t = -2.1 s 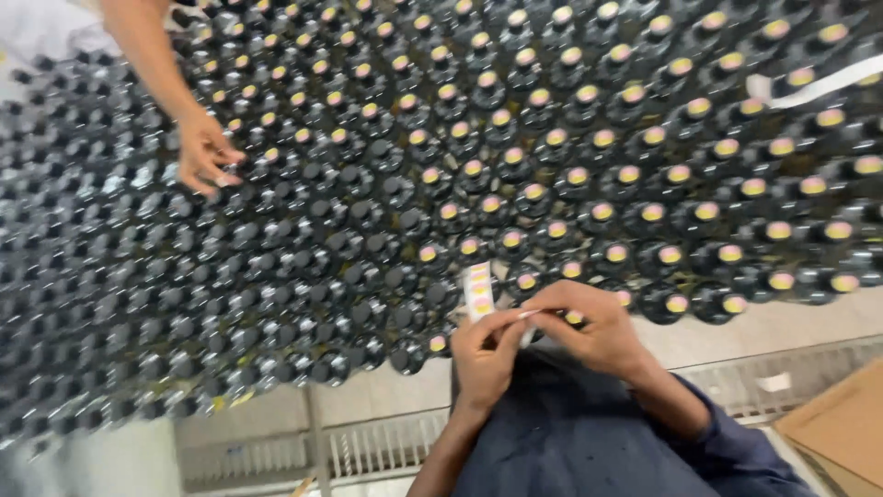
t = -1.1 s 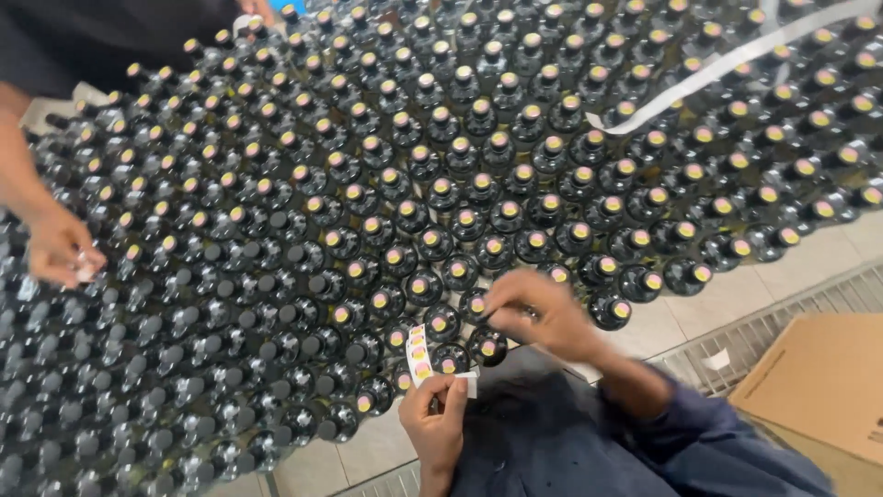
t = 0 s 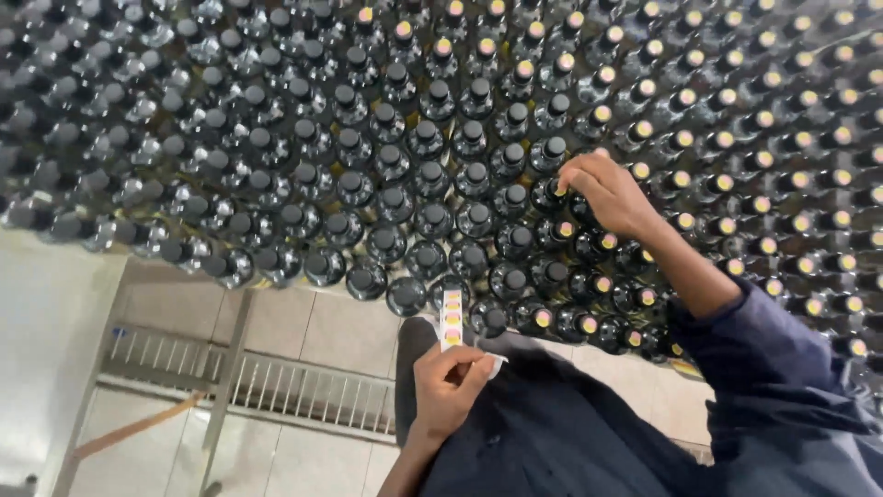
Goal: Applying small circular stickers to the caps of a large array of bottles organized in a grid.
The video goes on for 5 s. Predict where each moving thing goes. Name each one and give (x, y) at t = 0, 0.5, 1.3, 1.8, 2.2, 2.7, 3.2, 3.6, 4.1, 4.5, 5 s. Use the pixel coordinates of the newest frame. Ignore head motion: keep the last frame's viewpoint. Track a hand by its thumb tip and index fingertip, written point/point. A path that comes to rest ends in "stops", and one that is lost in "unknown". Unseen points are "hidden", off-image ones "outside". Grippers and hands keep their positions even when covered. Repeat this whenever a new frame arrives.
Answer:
white strip of round stickers: (451, 320) (420, 311) (424, 303) (422, 302) (420, 301) (419, 302) (419, 304) (442, 310) (475, 285) (557, 366) (636, 412)
empty white backing paper strip: hidden hidden hidden hidden hidden hidden hidden hidden (526, 367) outside outside
left hand: (489, 359)/(487, 363) (446, 354)/(442, 361) (450, 346)/(447, 352) (448, 344)/(445, 351) (446, 344)/(445, 351) (445, 344)/(444, 351) (443, 346)/(440, 355) (463, 358)/(457, 365) (497, 323)/(491, 317) (571, 413)/(559, 420) (645, 451)/(655, 448)
right hand: (572, 167)/(564, 193) (562, 181)/(559, 186) (563, 184)/(558, 195) (561, 183)/(557, 191) (552, 199)/(560, 184) (551, 183)/(560, 153) (561, 172)/(555, 183) (613, 194)/(602, 191) (532, 422)/(519, 411) outside outside

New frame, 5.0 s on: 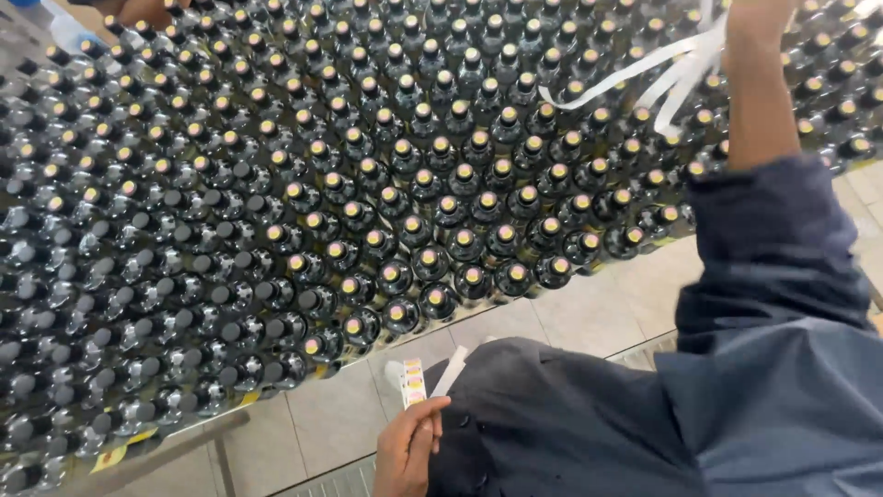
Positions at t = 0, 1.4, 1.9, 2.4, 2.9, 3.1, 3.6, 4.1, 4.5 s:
white strip of round stickers: (413, 384) (328, 390) (177, 437) (151, 441) (170, 433) (170, 427) (170, 425) (164, 433) (139, 440)
round yellow-pink sticker: hidden hidden hidden hidden (225, 250) (232, 254) (235, 259) (229, 264) (225, 268)
left hand: (429, 414)/(451, 402) (338, 399)/(336, 380) (222, 460)/(223, 458) (189, 466)/(191, 462) (201, 463)/(202, 461) (202, 455)/(202, 458) (202, 454)/(203, 458) (195, 464)/(200, 463) (173, 462)/(179, 462)
right hand: outside/(711, 1) (361, 406)/(360, 365) (216, 459)/(204, 454) (186, 462)/(187, 456) (225, 246)/(235, 247) (235, 250)/(243, 246) (237, 257)/(245, 256) (236, 284)/(227, 262) (173, 435)/(158, 403)

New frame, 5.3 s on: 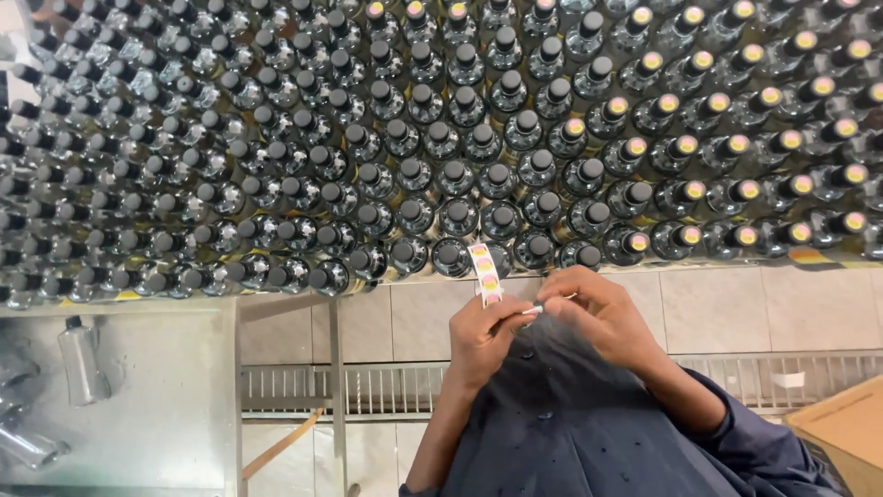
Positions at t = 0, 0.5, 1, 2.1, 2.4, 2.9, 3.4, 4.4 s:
white strip of round stickers: (487, 276) (511, 273) (532, 282) (535, 271) (531, 275) (516, 266) (515, 272) (554, 268)
left hand: (532, 312)/(531, 304) (557, 315)/(544, 313) (575, 322)/(564, 324) (574, 311)/(565, 316) (572, 315)/(563, 319) (559, 305)/(546, 311) (565, 317)/(553, 294) (588, 304)/(575, 314)
right hand: (547, 305)/(541, 294) (556, 304)/(550, 299) (597, 155)/(601, 170) (598, 168)/(598, 167) (582, 168)/(598, 148) (588, 212)/(585, 194) (567, 302)/(562, 293) (611, 213)/(612, 209)

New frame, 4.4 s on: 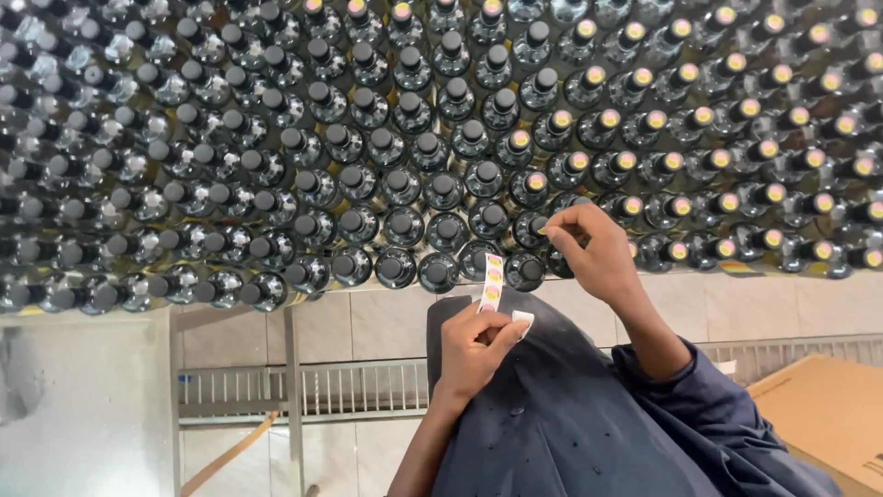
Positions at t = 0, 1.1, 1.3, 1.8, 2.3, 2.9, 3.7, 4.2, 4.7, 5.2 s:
white strip of round stickers: (493, 284) (483, 280) (483, 280) (483, 279) (480, 284) (470, 279) (501, 276) (502, 268) stops
left hand: (524, 321)/(513, 330) (515, 314)/(503, 326) (515, 312)/(504, 324) (515, 313)/(504, 325) (512, 318)/(501, 331) (505, 317)/(496, 320) (534, 314)/(525, 319) (537, 304)/(528, 313) (533, 303)/(524, 312) (529, 306)/(521, 316)
right hand: (550, 228)/(551, 224) (549, 224)/(555, 208) (548, 227)/(550, 221) (544, 227)/(546, 219) (540, 209)/(543, 216) (506, 321)/(502, 304) (587, 245)/(590, 241) (589, 208)/(591, 211) (593, 208)/(586, 201) (585, 215)/(601, 184)

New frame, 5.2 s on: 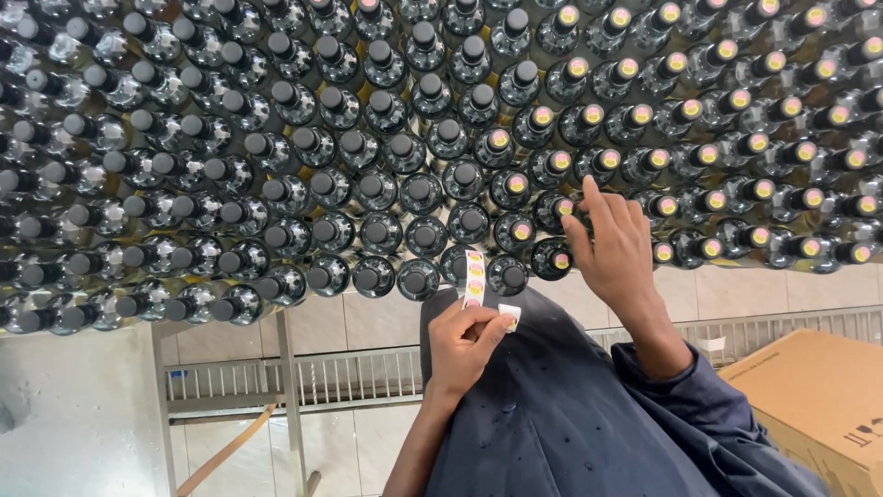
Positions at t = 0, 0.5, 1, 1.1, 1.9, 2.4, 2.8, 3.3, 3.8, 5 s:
white strip of round stickers: (475, 279) (472, 289) (457, 291) (462, 294) (437, 309) (444, 303) stops
left hand: (510, 316)/(502, 326) (506, 323)/(498, 334) (502, 334)/(493, 323) (502, 336)/(496, 319) (478, 335)/(473, 341) (481, 333)/(476, 340) (480, 330)/(476, 338) (486, 330)/(479, 338) stops
right hand: (567, 218)/(584, 185) (589, 185)/(590, 186) (506, 330)/(504, 314) (507, 330)/(503, 314) (534, 275)/(538, 271) (521, 279)/(523, 277) (524, 279)/(519, 272) (525, 280)/(527, 264) (519, 280)/(520, 281) (518, 253)/(520, 259)

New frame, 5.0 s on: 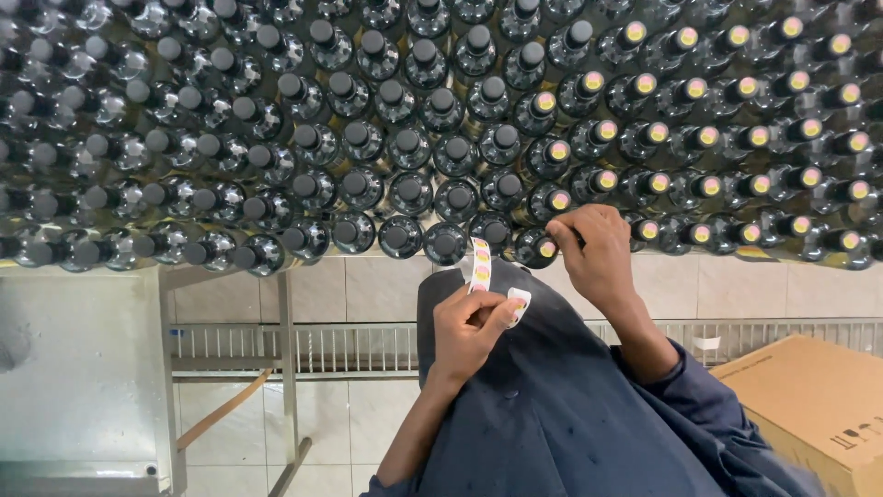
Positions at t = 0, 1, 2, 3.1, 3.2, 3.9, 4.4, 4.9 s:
white strip of round stickers: (480, 266) (456, 284) (453, 269) (445, 265) (450, 261) (446, 270) (451, 271) (411, 280)
left hand: (516, 302)/(510, 310) (499, 325)/(491, 303) (485, 301)/(476, 317) (471, 296)/(464, 317) (475, 292)/(465, 317) (484, 311)/(479, 297) (485, 308)/(484, 302) (450, 302)/(450, 313)
right hand: (550, 224)/(551, 230) (505, 319)/(500, 304) (498, 235)/(499, 232) (499, 212)/(506, 224) (509, 205)/(509, 219) (490, 307)/(490, 283) (488, 301)/(487, 291) (459, 257)/(458, 252)

